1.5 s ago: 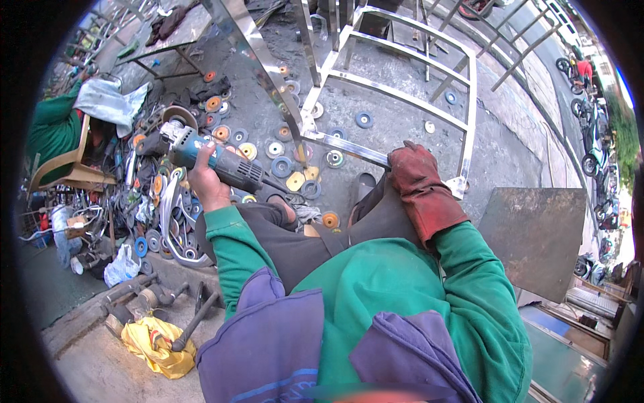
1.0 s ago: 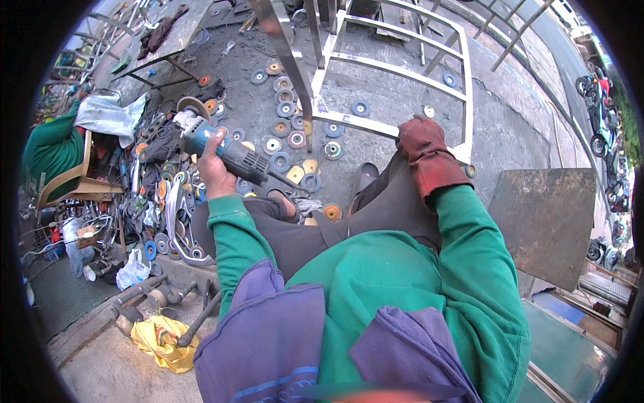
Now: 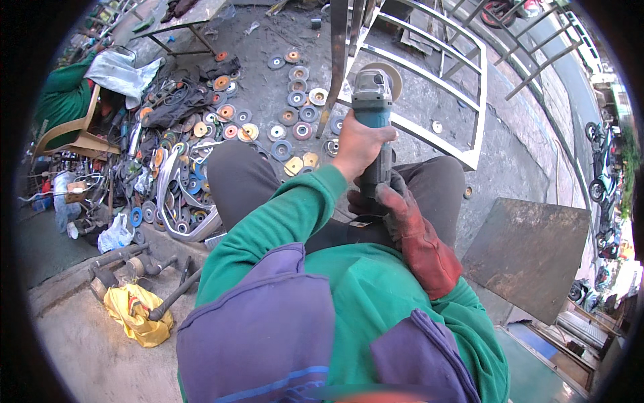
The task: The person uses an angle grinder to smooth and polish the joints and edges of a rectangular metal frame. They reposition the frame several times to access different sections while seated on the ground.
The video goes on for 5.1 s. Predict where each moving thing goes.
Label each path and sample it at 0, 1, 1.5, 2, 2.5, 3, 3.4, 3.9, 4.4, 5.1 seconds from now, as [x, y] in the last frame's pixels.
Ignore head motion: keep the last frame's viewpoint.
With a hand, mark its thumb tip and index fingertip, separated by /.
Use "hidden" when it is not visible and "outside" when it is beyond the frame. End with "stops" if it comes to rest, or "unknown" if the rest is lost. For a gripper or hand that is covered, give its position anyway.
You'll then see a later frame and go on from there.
left hand: [394, 134]/[382, 118] [400, 136]/[371, 130] [393, 133]/[375, 127] [392, 133]/[375, 130] [394, 134]/[372, 130] [393, 131]/[376, 128] [390, 129]/[383, 131] [392, 129]/[376, 127] [392, 130]/[374, 129] [389, 129]/[380, 125]
right hand: [379, 190]/[365, 175] [391, 155]/[387, 180] [388, 154]/[378, 177] [389, 152]/[381, 176] [387, 154]/[379, 178] [396, 151]/[380, 172] [395, 144]/[380, 164] [393, 145]/[378, 168] [395, 147]/[377, 165] [386, 148]/[372, 171]

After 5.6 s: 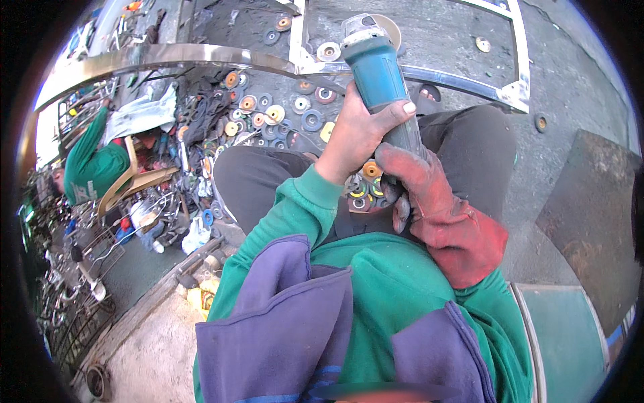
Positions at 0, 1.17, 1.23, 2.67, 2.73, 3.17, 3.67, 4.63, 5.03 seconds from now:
teal angle grinder: [380, 85] [353, 86] [352, 87] [328, 88] [329, 87] [330, 83] [328, 86] [334, 90] [325, 90]
left hand: [415, 107]/[386, 83] [389, 110]/[364, 96] [389, 111]/[363, 95] [369, 106]/[357, 91] [369, 104]/[358, 90] [369, 105]/[356, 90] [369, 104]/[356, 92] [374, 107]/[369, 96] [368, 102]/[364, 96]
right hand: [384, 155]/[376, 159] [369, 147]/[361, 169] [370, 146]/[363, 172] [367, 157]/[350, 148] [367, 152]/[352, 148] [382, 164]/[356, 147] [376, 194]/[359, 141] [345, 145]/[361, 159] [343, 139]/[361, 154]

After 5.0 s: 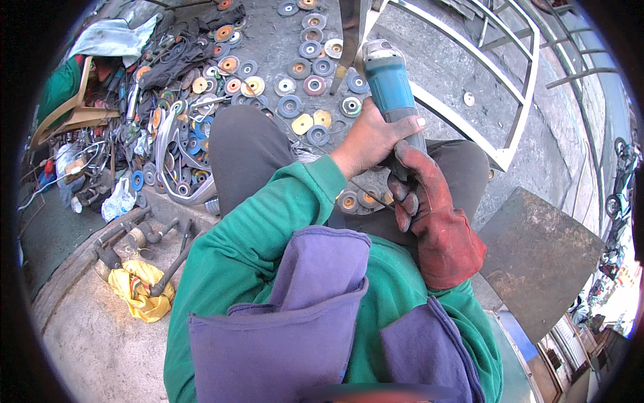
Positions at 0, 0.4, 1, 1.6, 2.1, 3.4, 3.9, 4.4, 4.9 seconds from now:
teal angle grinder: [391, 93] [398, 97] [401, 97] [396, 94] [415, 103] [402, 99] stops
left hand: [423, 122]/[404, 111] [426, 129]/[406, 112] [429, 131]/[413, 114] [426, 125]/[413, 112] [437, 142]/[414, 113] [429, 136]/[408, 116] stops
right hand: [417, 148]/[399, 162] [416, 182]/[400, 157] [418, 172]/[399, 153] [423, 186]/[402, 156] [426, 173]/[408, 171] [419, 184]/[402, 164] [421, 200]/[404, 164] [418, 184]/[399, 158] [419, 181]/[400, 163]

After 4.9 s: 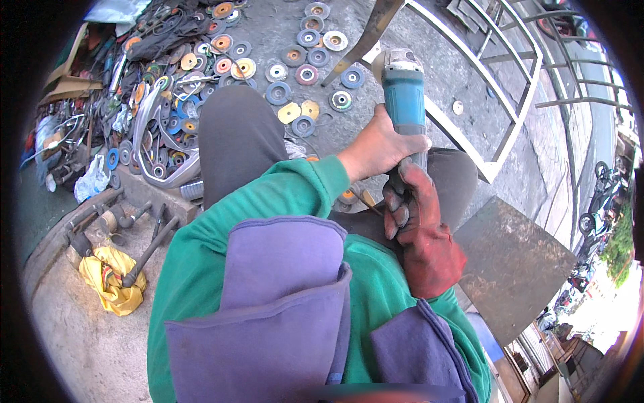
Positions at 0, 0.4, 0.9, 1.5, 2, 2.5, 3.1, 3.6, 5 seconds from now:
teal angle grinder: [404, 102] [403, 102] [405, 97] [404, 87] [404, 81] [408, 79] [412, 83] [403, 83] [399, 98]
left hand: [426, 140]/[409, 118] [425, 140]/[403, 117] [425, 133]/[411, 117] [425, 123]/[414, 110] [428, 118]/[414, 103] [429, 113]/[418, 100] [431, 117]/[420, 106] [425, 118]/[412, 100] [421, 135]/[397, 106]
right hand: [417, 186]/[396, 165] [417, 179]/[394, 168] [419, 169]/[397, 164] [410, 146]/[390, 158] [413, 138]/[391, 152] [414, 135]/[394, 148] [413, 138]/[393, 149] [411, 140]/[391, 152] [408, 179]/[391, 157]

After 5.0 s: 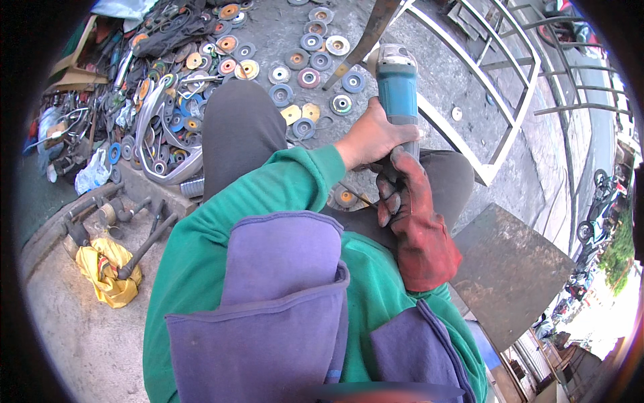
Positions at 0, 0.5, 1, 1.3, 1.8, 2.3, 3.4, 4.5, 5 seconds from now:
teal angle grinder: [397, 99] [392, 102] [402, 93] [403, 99] [372, 84] [368, 89] [432, 43] [422, 19] [420, 18]
rectangular steel frame: [467, 58] [467, 58] [467, 58] [467, 58] [451, 49] [452, 44] [455, 58] stops
left hand: [418, 135]/[395, 108] [409, 136]/[398, 119] [415, 118]/[407, 103] [408, 135]/[407, 104] [382, 118]/[375, 84] [377, 122]/[369, 87] [452, 72]/[426, 52] [450, 44]/[423, 36] [448, 43]/[425, 37]
right hand: [405, 177]/[388, 157] [390, 156]/[374, 164] [368, 162]/[367, 147] [452, 143]/[421, 141] [426, 91]/[402, 80] [420, 84]/[399, 77] [431, 93]/[408, 105] [444, 59]/[428, 78] [442, 56]/[427, 76]

